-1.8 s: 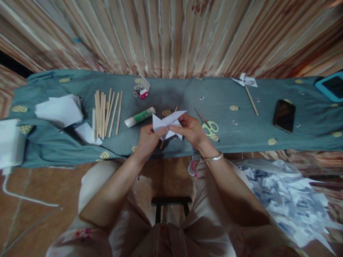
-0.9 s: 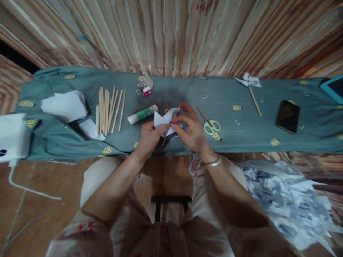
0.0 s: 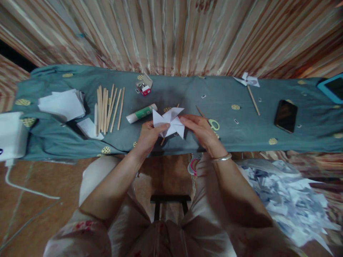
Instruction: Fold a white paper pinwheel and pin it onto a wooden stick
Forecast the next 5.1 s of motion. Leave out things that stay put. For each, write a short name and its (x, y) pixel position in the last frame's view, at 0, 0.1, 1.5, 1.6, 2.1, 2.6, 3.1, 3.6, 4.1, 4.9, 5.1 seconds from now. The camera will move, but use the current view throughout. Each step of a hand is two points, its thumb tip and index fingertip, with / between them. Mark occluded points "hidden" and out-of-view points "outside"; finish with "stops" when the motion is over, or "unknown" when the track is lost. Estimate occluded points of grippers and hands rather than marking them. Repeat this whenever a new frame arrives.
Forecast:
left hand: (171, 125)/(168, 124) (172, 126)/(169, 125) (167, 128)/(166, 129) (168, 128)/(167, 129) (169, 129)/(167, 130) (170, 129)/(167, 130) (170, 128)/(167, 130) (169, 128)/(164, 117) (173, 128)/(169, 127) (167, 121)/(165, 123) (169, 123)/(167, 124)
right hand: (179, 119)/(177, 120) (174, 124)/(174, 123) (171, 128)/(173, 120) (171, 128)/(173, 120) (170, 129)/(171, 122) (171, 130)/(172, 122) (170, 131)/(172, 122) (170, 128)/(172, 120) (169, 127)/(173, 121) (179, 131)/(175, 126) (176, 132)/(173, 130)

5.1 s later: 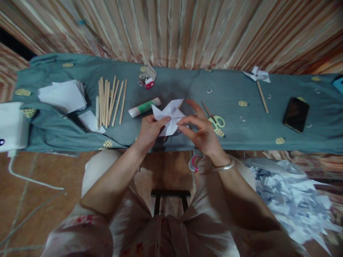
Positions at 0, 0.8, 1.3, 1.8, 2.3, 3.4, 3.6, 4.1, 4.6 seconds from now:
white paper pinwheel: (170, 117) (174, 122) (175, 123) (175, 123) (175, 124) (176, 124) (176, 124) (174, 125) (167, 120)
left hand: (174, 117)/(171, 119) (177, 123)/(174, 125) (178, 124)/(174, 125) (178, 124)/(176, 124) (179, 124)/(174, 126) (178, 125)/(175, 126) (179, 126)/(175, 126) (178, 126)/(174, 127) (170, 121)/(164, 121)
right hand: (180, 127)/(177, 126) (178, 124)/(174, 124) (177, 125)/(176, 124) (177, 125)/(179, 123) (178, 125)/(177, 127) (178, 126)/(179, 125) (178, 126)/(180, 125) (177, 127)/(180, 124) (199, 106)/(201, 100)

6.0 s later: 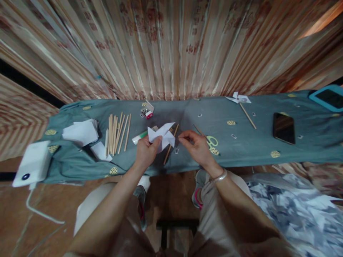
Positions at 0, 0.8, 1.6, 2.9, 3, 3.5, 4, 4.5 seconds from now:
white paper pinwheel: (162, 136) (169, 138) (168, 139) (167, 141) (167, 141) (168, 140) stops
left hand: (162, 137)/(162, 137) (173, 139)/(171, 140) (173, 139)/(170, 141) (175, 144)/(171, 141) (175, 143)/(170, 142) (174, 142)/(170, 141) (174, 141)/(169, 142) (172, 144)/(171, 143)
right hand: (180, 139)/(178, 139) (174, 142)/(173, 143) stops

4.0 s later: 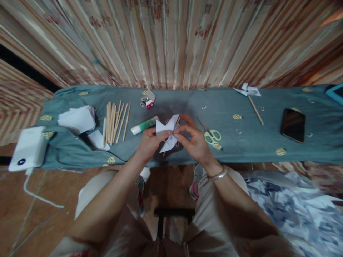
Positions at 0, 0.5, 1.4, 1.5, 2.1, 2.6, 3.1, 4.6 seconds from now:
white paper pinwheel: (170, 131) (172, 131) (171, 122) (169, 123) (172, 126) (173, 130) (174, 132) (175, 133)
left hand: (175, 132)/(170, 133) (173, 135)/(172, 134) (174, 123)/(171, 122) (171, 123)/(169, 122) (174, 127)/(172, 126) (175, 129)/(174, 129) (178, 131)/(175, 131) (178, 133)/(176, 135)
right hand: (175, 134)/(174, 134) (176, 134)/(176, 134) (187, 128)/(187, 125) (190, 128)/(189, 126) (185, 129)/(184, 128) (188, 125)/(187, 124) (183, 128)/(183, 131) (179, 137)/(178, 138)

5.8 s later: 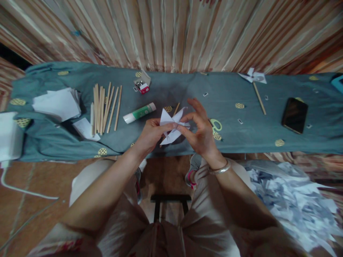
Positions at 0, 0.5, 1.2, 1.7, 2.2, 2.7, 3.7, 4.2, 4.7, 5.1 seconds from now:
white paper pinwheel: (174, 126) (174, 125) (174, 125) (171, 118) (171, 116) (171, 115) (168, 112) (169, 111) (171, 114) (172, 116)
left hand: (179, 125)/(176, 127) (178, 124)/(175, 126) (178, 124)/(175, 125) (174, 117)/(172, 118) (175, 115)/(172, 117) (176, 118)/(172, 116) (172, 116)/(171, 115) (174, 117)/(171, 118) (174, 119)/(174, 116) (175, 119)/(175, 117)
right hand: (178, 125)/(181, 124) (176, 127)/(182, 121) (175, 127)/(184, 118) (176, 125)/(179, 124) (175, 121)/(178, 122) (177, 118)/(180, 118) (170, 129)/(174, 123) (169, 127)/(168, 129) (175, 122)/(174, 123) (177, 121)/(176, 122)

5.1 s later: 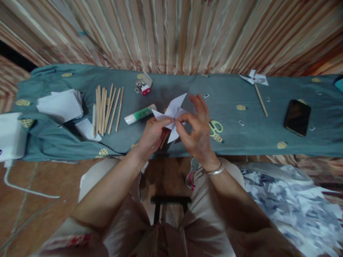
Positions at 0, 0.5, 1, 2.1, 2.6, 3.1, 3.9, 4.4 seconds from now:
white paper pinwheel: (173, 117) (173, 118) (174, 120) (174, 121) (175, 123) (177, 125) (177, 124) (179, 121)
left hand: (176, 121)/(176, 118) (176, 121)/(175, 120) (176, 122)/(174, 122) (178, 124)/(176, 123) (179, 126)/(176, 124) (181, 128)/(177, 127) (181, 125)/(177, 126) (178, 126)/(168, 104)

